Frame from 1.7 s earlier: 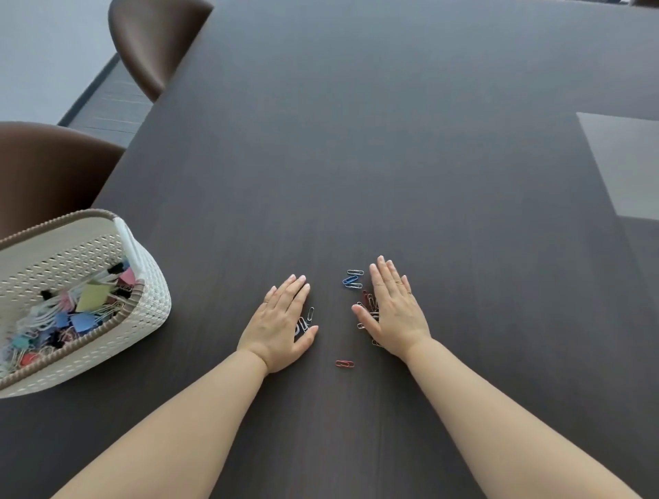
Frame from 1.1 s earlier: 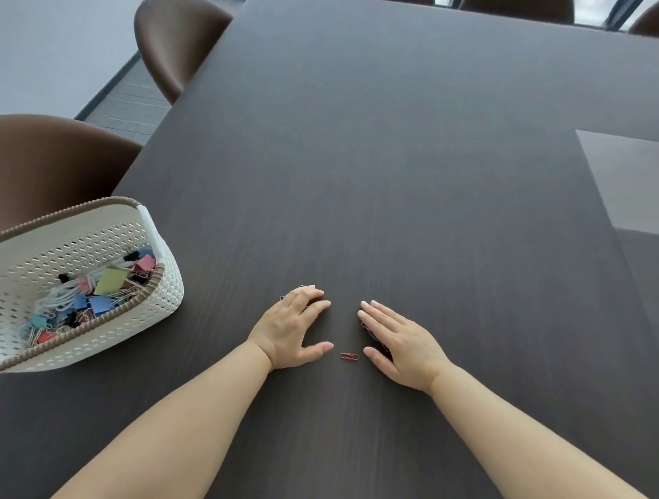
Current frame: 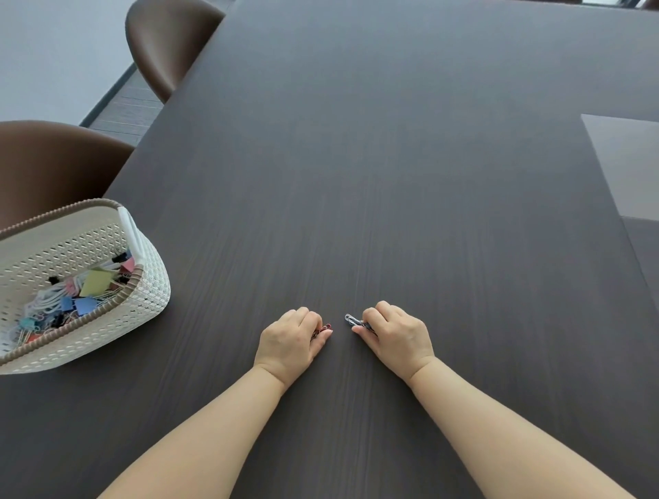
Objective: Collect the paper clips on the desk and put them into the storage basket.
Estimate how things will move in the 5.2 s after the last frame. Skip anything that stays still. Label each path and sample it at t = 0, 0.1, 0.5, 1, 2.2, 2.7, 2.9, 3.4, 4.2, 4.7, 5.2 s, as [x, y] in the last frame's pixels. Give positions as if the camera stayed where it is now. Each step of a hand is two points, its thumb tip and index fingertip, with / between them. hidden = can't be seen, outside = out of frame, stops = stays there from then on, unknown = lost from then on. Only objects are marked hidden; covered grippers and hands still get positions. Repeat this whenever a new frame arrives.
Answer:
bunch of colored paper clips: [353, 323] [352, 322] [352, 327] [272, 353] [272, 353] [272, 353] [272, 353] [351, 356] stops
left hand: [326, 326]/[311, 331] [326, 325]/[310, 333] [320, 331]/[302, 340] [23, 272]/[33, 289] [74, 292]/[98, 280] [305, 378]/[307, 317] [320, 370]/[320, 313] [317, 352]/[329, 347] [328, 352]/[308, 355] stops
right hand: [358, 318]/[374, 324] [359, 315]/[378, 326] [362, 311]/[381, 338] [151, 250]/[185, 273] [185, 260]/[196, 241] [383, 370]/[412, 333] [373, 386]/[402, 335] [359, 357]/[354, 356] [348, 360]/[368, 364] [352, 357]/[378, 371] [352, 356]/[376, 372]

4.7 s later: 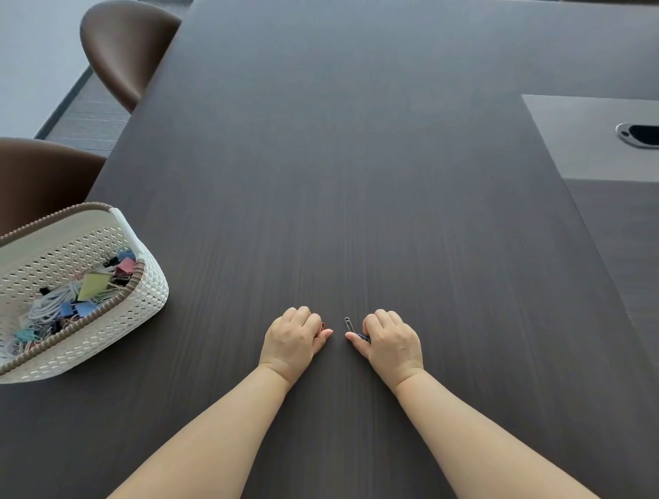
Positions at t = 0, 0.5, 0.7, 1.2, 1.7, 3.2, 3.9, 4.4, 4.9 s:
bunch of colored paper clips: [351, 328] [349, 328] [349, 328] [348, 326] [357, 338] hidden [363, 339] stops
left hand: [326, 323]/[309, 330] [328, 325]/[313, 329] [329, 326]/[315, 323] [329, 325]/[317, 321] [300, 312]/[294, 331] [5, 301]/[11, 301] [319, 364]/[296, 335] [318, 343]/[322, 341] [347, 330]/[354, 317]
right hand: [350, 325]/[375, 334] [351, 322]/[374, 335] [352, 321]/[375, 339] [357, 316]/[378, 340] [369, 312]/[389, 343] [74, 248]/[80, 229] [395, 360]/[403, 338] [377, 350]/[373, 338] [367, 340]/[375, 332]

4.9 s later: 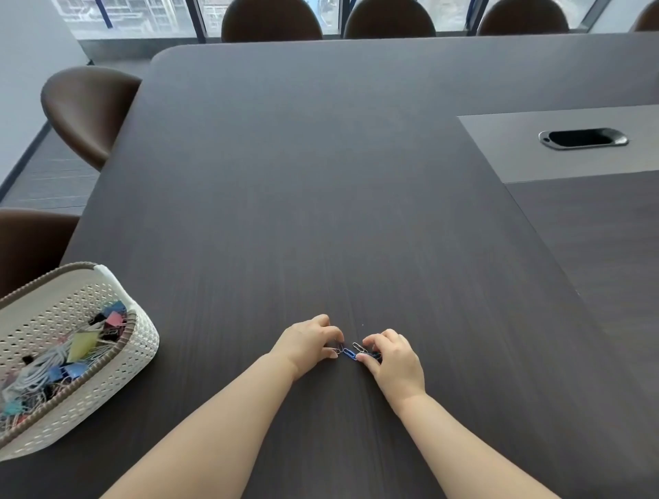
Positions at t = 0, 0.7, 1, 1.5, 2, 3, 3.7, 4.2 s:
bunch of colored paper clips: [352, 352] [348, 358] [352, 357] [373, 354] [373, 343] [349, 344] hidden hidden
left hand: [338, 348]/[343, 334] [337, 361]/[335, 354] [352, 355]/[354, 338] [352, 355]/[347, 354] [339, 357]/[342, 347] [325, 350]/[328, 347] outside outside/[8, 368]
right hand: [358, 354]/[364, 345] [355, 353]/[366, 357] [377, 346]/[380, 352] [382, 361]/[389, 361] [388, 346]/[387, 353] [377, 334]/[382, 340] outside/[24, 315] [27, 323]/[46, 324]

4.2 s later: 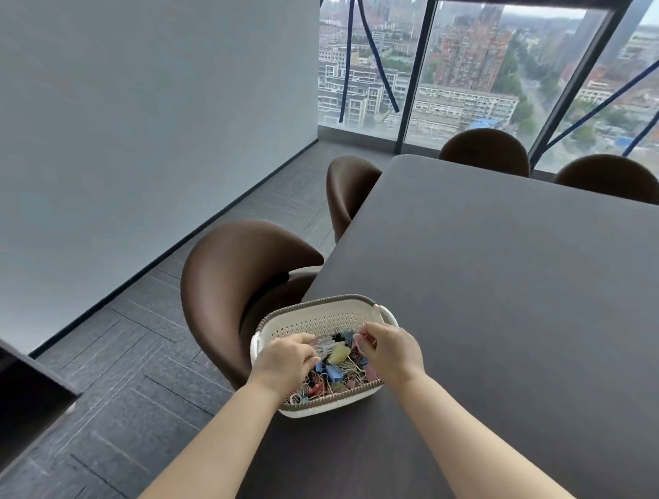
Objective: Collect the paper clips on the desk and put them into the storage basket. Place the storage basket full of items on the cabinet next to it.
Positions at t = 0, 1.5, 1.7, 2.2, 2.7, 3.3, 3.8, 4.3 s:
white perforated storage basket: [324, 356] [47, 468] outside outside outside outside outside outside
left hand: [319, 350]/[319, 349] outside outside outside outside outside outside outside
right hand: [358, 330]/[358, 334] [124, 395]/[131, 400] outside outside outside outside outside outside

